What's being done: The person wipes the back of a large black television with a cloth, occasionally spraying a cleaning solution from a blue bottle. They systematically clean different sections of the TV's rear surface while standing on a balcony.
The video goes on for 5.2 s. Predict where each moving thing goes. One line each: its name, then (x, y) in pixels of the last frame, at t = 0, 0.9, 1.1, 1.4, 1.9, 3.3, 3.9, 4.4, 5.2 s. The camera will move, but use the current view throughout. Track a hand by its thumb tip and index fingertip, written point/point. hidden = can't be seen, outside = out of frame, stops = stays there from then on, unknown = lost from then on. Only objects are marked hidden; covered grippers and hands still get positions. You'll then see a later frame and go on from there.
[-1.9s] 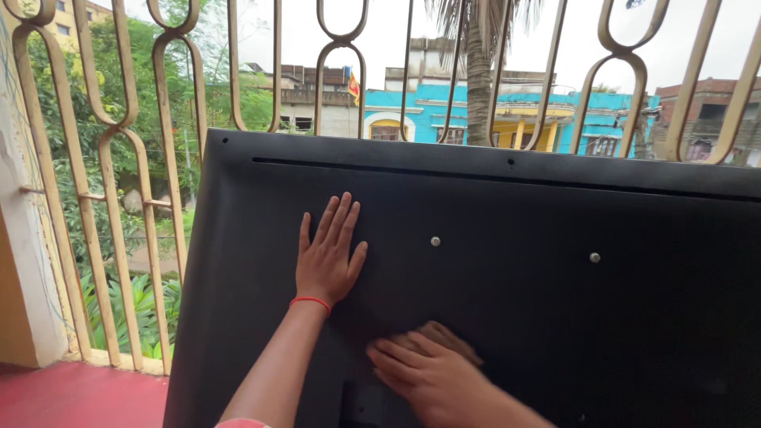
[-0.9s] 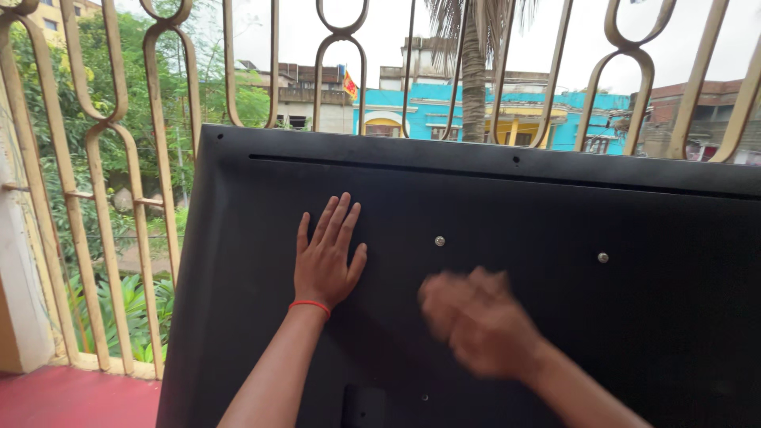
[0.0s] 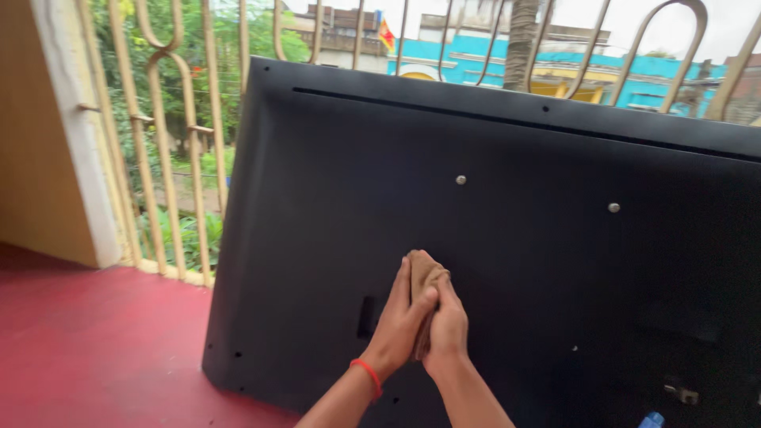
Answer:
brown cleaning cloth: (424, 291) (389, 411) (377, 411) (396, 419) (426, 398) (381, 164) (367, 222) (365, 151) (280, 184)
left hand: (433, 290)/(406, 256) (364, 339)/(369, 341) (370, 346)/(369, 348) (380, 386)/(380, 390) (405, 360)/(405, 363) (414, 195)/(411, 147) (394, 259)/(398, 211) (397, 181)/(390, 134) (312, 176)/(272, 156)
right hand: (450, 276)/(427, 262) (418, 377)/(404, 381) (387, 419)/(386, 390) (432, 386)/(415, 390) (464, 355)/(451, 355) (469, 182)/(488, 143) (466, 178)/(483, 143) stops

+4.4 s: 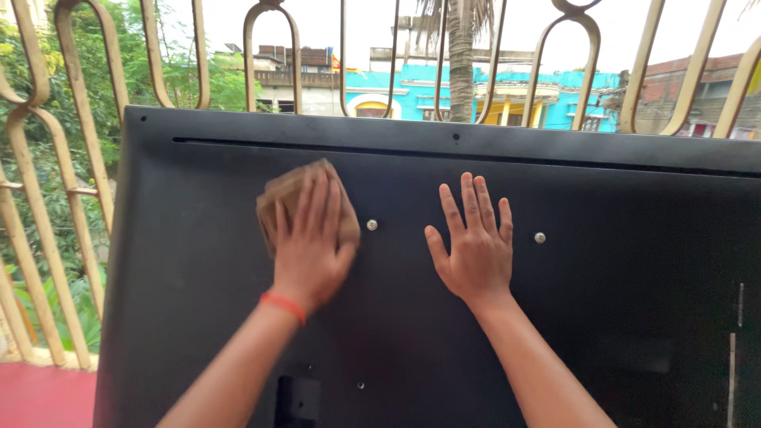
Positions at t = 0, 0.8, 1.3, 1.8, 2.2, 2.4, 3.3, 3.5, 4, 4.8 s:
brown cleaning cloth: (306, 208) (201, 257) (334, 248) (372, 241) (397, 216) (435, 164) (469, 188) (468, 186) (465, 169) (620, 157)
left hand: (351, 239)/(335, 184) (244, 241)/(187, 222) (377, 263)/(347, 221) (420, 255)/(401, 202) (411, 193)/(388, 165) (482, 177)/(456, 129) (463, 137)/(465, 112) (449, 145)/(446, 104) (407, 165)/(401, 126) (406, 158)/(394, 117)
right hand: (431, 229)/(445, 186) (434, 230)/(447, 187) (438, 229)/(451, 187) (444, 231)/(458, 189) (445, 232)/(457, 190) (441, 233)/(461, 190) (449, 227)/(475, 184) (453, 224)/(476, 188) (429, 182)/(454, 146) (572, 136)/(596, 110)

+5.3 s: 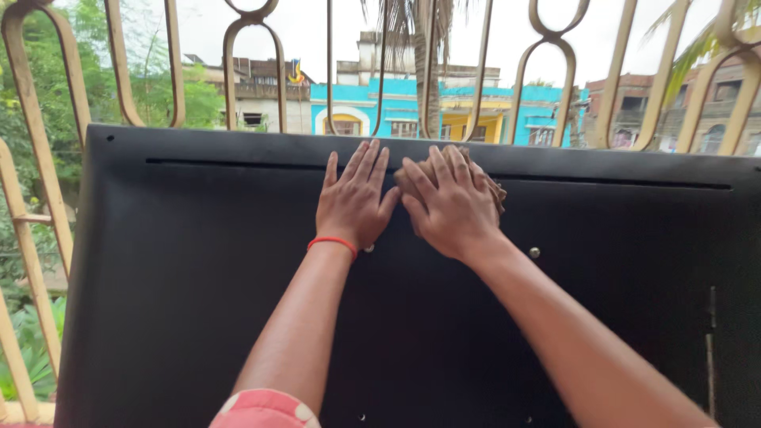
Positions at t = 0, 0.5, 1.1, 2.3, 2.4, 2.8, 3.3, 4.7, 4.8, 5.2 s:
brown cleaning cloth: (452, 188) (591, 178) (515, 187) (494, 251) (493, 261) (464, 370) (475, 284) (489, 279) (499, 261) outside
left hand: (396, 187)/(383, 146) (397, 192)/(380, 148) (396, 194)/(382, 151) (405, 332)/(399, 282) (404, 335)/(399, 285) (398, 329)/(399, 283) (395, 334)/(400, 287) (411, 340)/(397, 287) stops
right hand: (404, 198)/(407, 159) (547, 164)/(561, 147) (479, 187)/(486, 158) (455, 251)/(464, 215) (449, 260)/(460, 227) (418, 379)/(419, 345) (436, 287)/(443, 258) (455, 278)/(457, 246) (459, 255)/(466, 226) outside

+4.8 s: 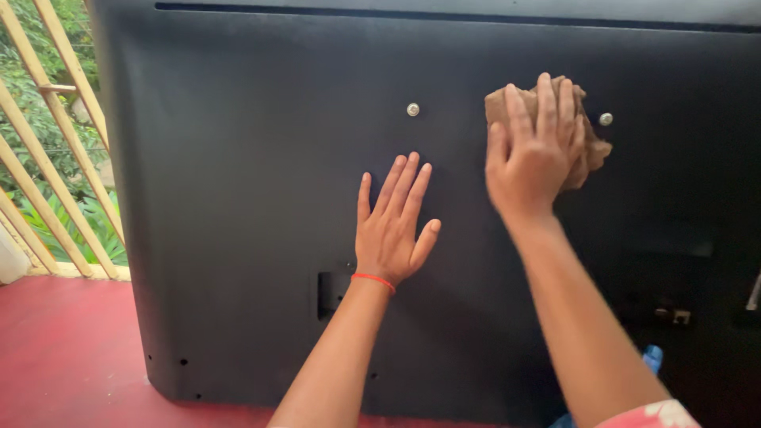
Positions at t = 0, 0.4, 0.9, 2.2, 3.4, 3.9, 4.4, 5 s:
brown cleaning cloth: (545, 131) (448, 312) (479, 198) (496, 137) (512, 190) (450, 290) (486, 237) (352, 339)
left hand: (437, 220)/(424, 163) (432, 218)/(420, 162) (435, 215)/(417, 157) (436, 220)/(421, 164) (391, 242)/(387, 195) (392, 246)/(386, 201) (400, 249)/(384, 197) (390, 270)/(391, 217)
right hand: (497, 125)/(509, 88) (414, 339)/(401, 314) (432, 213)/(434, 176) (447, 145)/(449, 108) (471, 194)/(483, 156) (413, 309)/(409, 277) (445, 236)/(464, 205) (315, 380)/(297, 361)

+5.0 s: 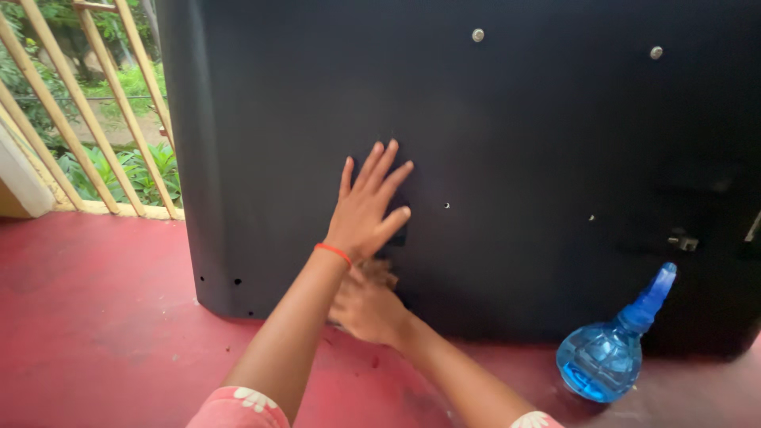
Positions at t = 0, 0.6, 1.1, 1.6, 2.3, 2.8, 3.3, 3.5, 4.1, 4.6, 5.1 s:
brown cleaning cloth: (369, 281) (555, 134) (480, 247) (504, 214) (540, 214) (629, 201) (646, 204) (667, 207) (641, 238) (686, 199) (589, 238)
blue spray bottle: (609, 350) (609, 350) (609, 350) (609, 350) (609, 350) (609, 350) (683, 399) (681, 390) (709, 357) (683, 358) (684, 341)
left hand: (407, 214)/(409, 163) (388, 228)/(387, 184) (416, 222)/(419, 183) (459, 181)/(455, 139) (458, 184)/(452, 140) (604, 351)/(610, 293) (648, 374)/(620, 336) (631, 352)/(603, 316) (632, 268)/(604, 247) (627, 261)/(597, 231) (628, 235)/(598, 200)
right hand: (335, 315)/(318, 298) (505, 136)/(513, 105) (444, 265)/(441, 245) (483, 256)/(463, 241) (529, 254)/(500, 249) (602, 228)/(582, 220) (619, 233)/(601, 223) (634, 233)/(618, 225) (633, 240)/(620, 214) (689, 202)/(686, 177) (538, 272)/(530, 237)

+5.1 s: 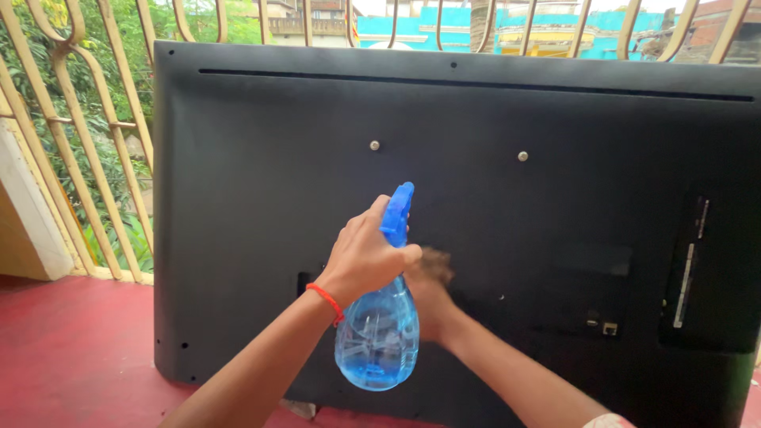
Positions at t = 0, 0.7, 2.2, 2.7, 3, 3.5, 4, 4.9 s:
brown cleaning cloth: (428, 271) (424, 200) (501, 377) (482, 370) (427, 228) (343, 199) (456, 178) (390, 86)
blue spray bottle: (379, 315) (376, 302) (389, 407) (380, 415) (367, 403) (367, 403) (367, 403) hidden
left hand: (410, 249)/(395, 222) (407, 232)/(392, 203) (411, 345)/(401, 311) (396, 386)/(389, 324) (365, 259)/(369, 218) (364, 129)/(375, 100) (314, 96)/(306, 59) (307, 101)/(299, 65)
right hand: (381, 301)/(373, 266) (378, 227)/(372, 209) (479, 365)/(455, 357) (462, 356)/(440, 343) (421, 222)/(418, 192) (315, 208)/(318, 210) (429, 166)/(445, 161) (374, 90)/(374, 74)

